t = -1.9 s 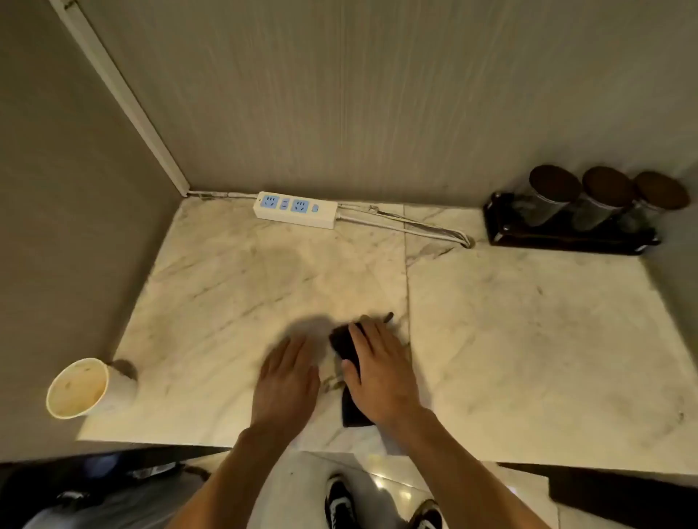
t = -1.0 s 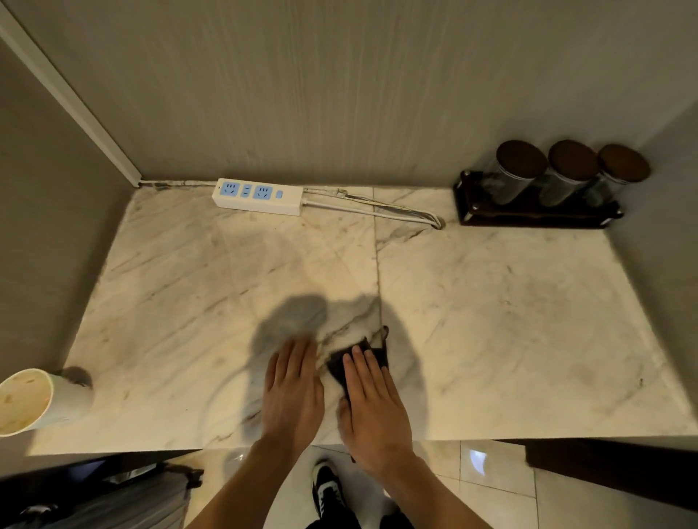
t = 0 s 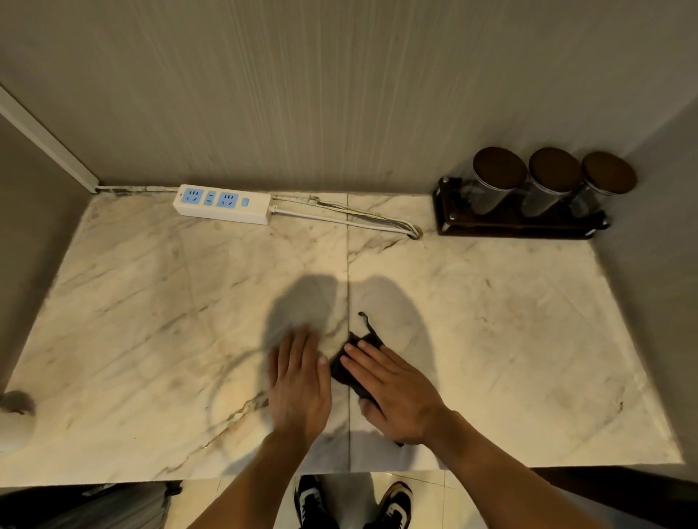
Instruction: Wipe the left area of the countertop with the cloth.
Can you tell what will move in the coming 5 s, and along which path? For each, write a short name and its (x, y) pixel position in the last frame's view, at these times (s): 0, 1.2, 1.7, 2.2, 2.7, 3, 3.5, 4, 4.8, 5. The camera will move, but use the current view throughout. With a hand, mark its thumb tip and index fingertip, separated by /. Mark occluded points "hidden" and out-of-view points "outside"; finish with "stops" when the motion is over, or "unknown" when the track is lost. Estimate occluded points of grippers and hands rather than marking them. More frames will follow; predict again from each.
black cloth: (363, 373) (368, 270) (394, 264) (408, 285) (414, 343) (418, 373) (429, 394) (431, 367) (435, 285) (438, 274)
left hand: (320, 355)/(312, 332) (332, 359)/(317, 332) (331, 361)/(317, 330) (331, 358)/(315, 328) (330, 357)/(313, 329) (333, 357)/(317, 326) (376, 360)/(361, 332) (382, 358)/(361, 332) stops
right hand: (360, 394)/(347, 350) (359, 274)/(362, 240) (382, 263)/(406, 239) (393, 288)/(422, 267) (400, 346)/(430, 324) (400, 380)/(428, 352) (424, 423)/(417, 374) (435, 389)/(418, 343) (428, 294)/(426, 257) (429, 276)/(439, 243)

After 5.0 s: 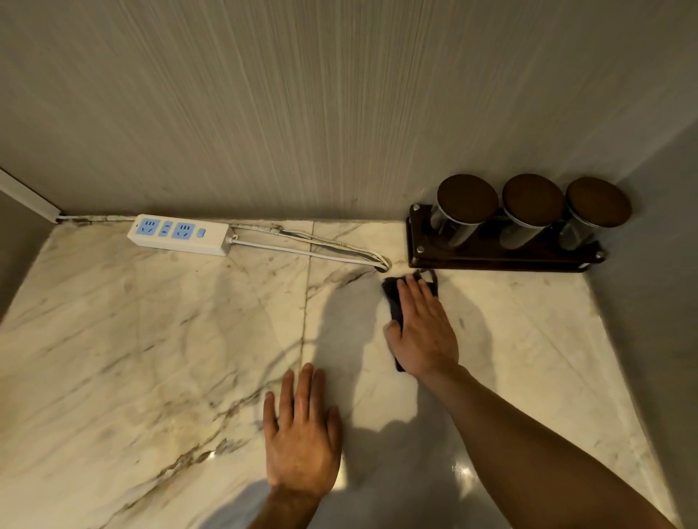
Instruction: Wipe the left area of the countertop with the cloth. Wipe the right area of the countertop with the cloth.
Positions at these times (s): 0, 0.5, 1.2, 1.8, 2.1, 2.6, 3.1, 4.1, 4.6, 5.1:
black cloth: (404, 313) (427, 307) (447, 382) (454, 439) (461, 474) (480, 476) (483, 421) (492, 311) (512, 342) (526, 418)
left hand: (332, 413)/(316, 378) (333, 404)/(316, 378) (332, 413)/(317, 379) (333, 411)/(317, 371) (334, 407)/(316, 371) (411, 433)/(395, 392) stops
right hand: (392, 315)/(405, 277) (414, 308)/(445, 287) (434, 386)/(469, 370) (439, 444)/(477, 420) (445, 480)/(468, 432) (482, 505)/(464, 445) (486, 445)/(463, 394) (481, 309)/(501, 275) (501, 344)/(538, 323) (506, 414)/(549, 393)

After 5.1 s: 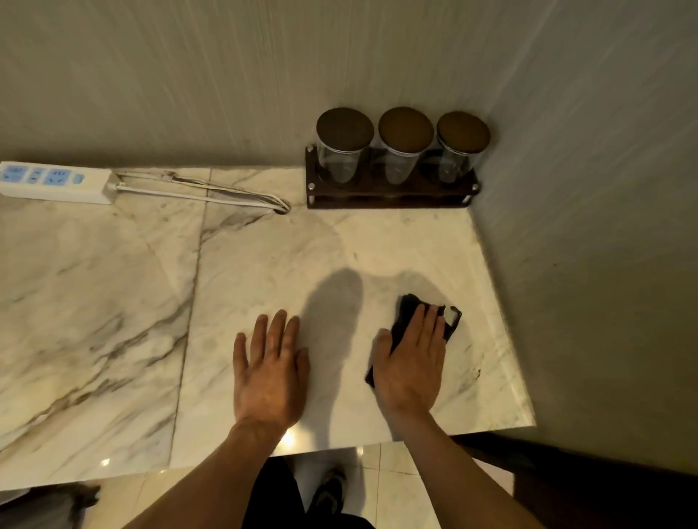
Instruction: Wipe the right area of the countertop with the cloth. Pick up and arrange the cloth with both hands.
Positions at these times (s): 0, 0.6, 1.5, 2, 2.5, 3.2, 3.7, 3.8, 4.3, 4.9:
black cloth: (407, 330) (413, 368) (415, 301) (423, 245) (442, 238) (459, 302) (481, 365) (487, 380) (475, 431) (270, 514)
left hand: (301, 348)/(290, 317) (300, 349)/(289, 317) (300, 351)/(290, 320) (300, 352)/(289, 321) (300, 350)/(290, 320) (303, 349)/(291, 316) (302, 350)/(293, 316) (301, 350)/(292, 316) (271, 361)/(272, 337) (197, 449)/(212, 408)
right hand: (390, 329)/(427, 307) (398, 383)/(409, 335) (411, 317)/(400, 273) (412, 250)/(420, 214) (429, 236)/(457, 215) (451, 299)/(483, 278) (476, 368)/(507, 342) (480, 381)/(510, 353) (466, 434)/(492, 399) (270, 501)/(279, 445)

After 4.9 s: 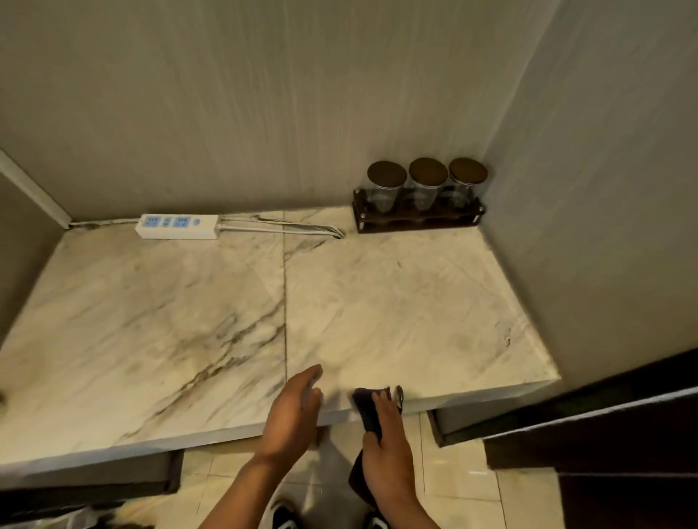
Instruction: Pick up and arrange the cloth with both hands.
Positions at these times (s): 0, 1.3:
black cloth: (369, 442) (240, 375)
left hand: (315, 389)/(319, 364) (206, 396)/(208, 394)
right hand: (367, 432)/(367, 393) (270, 350)/(259, 339)

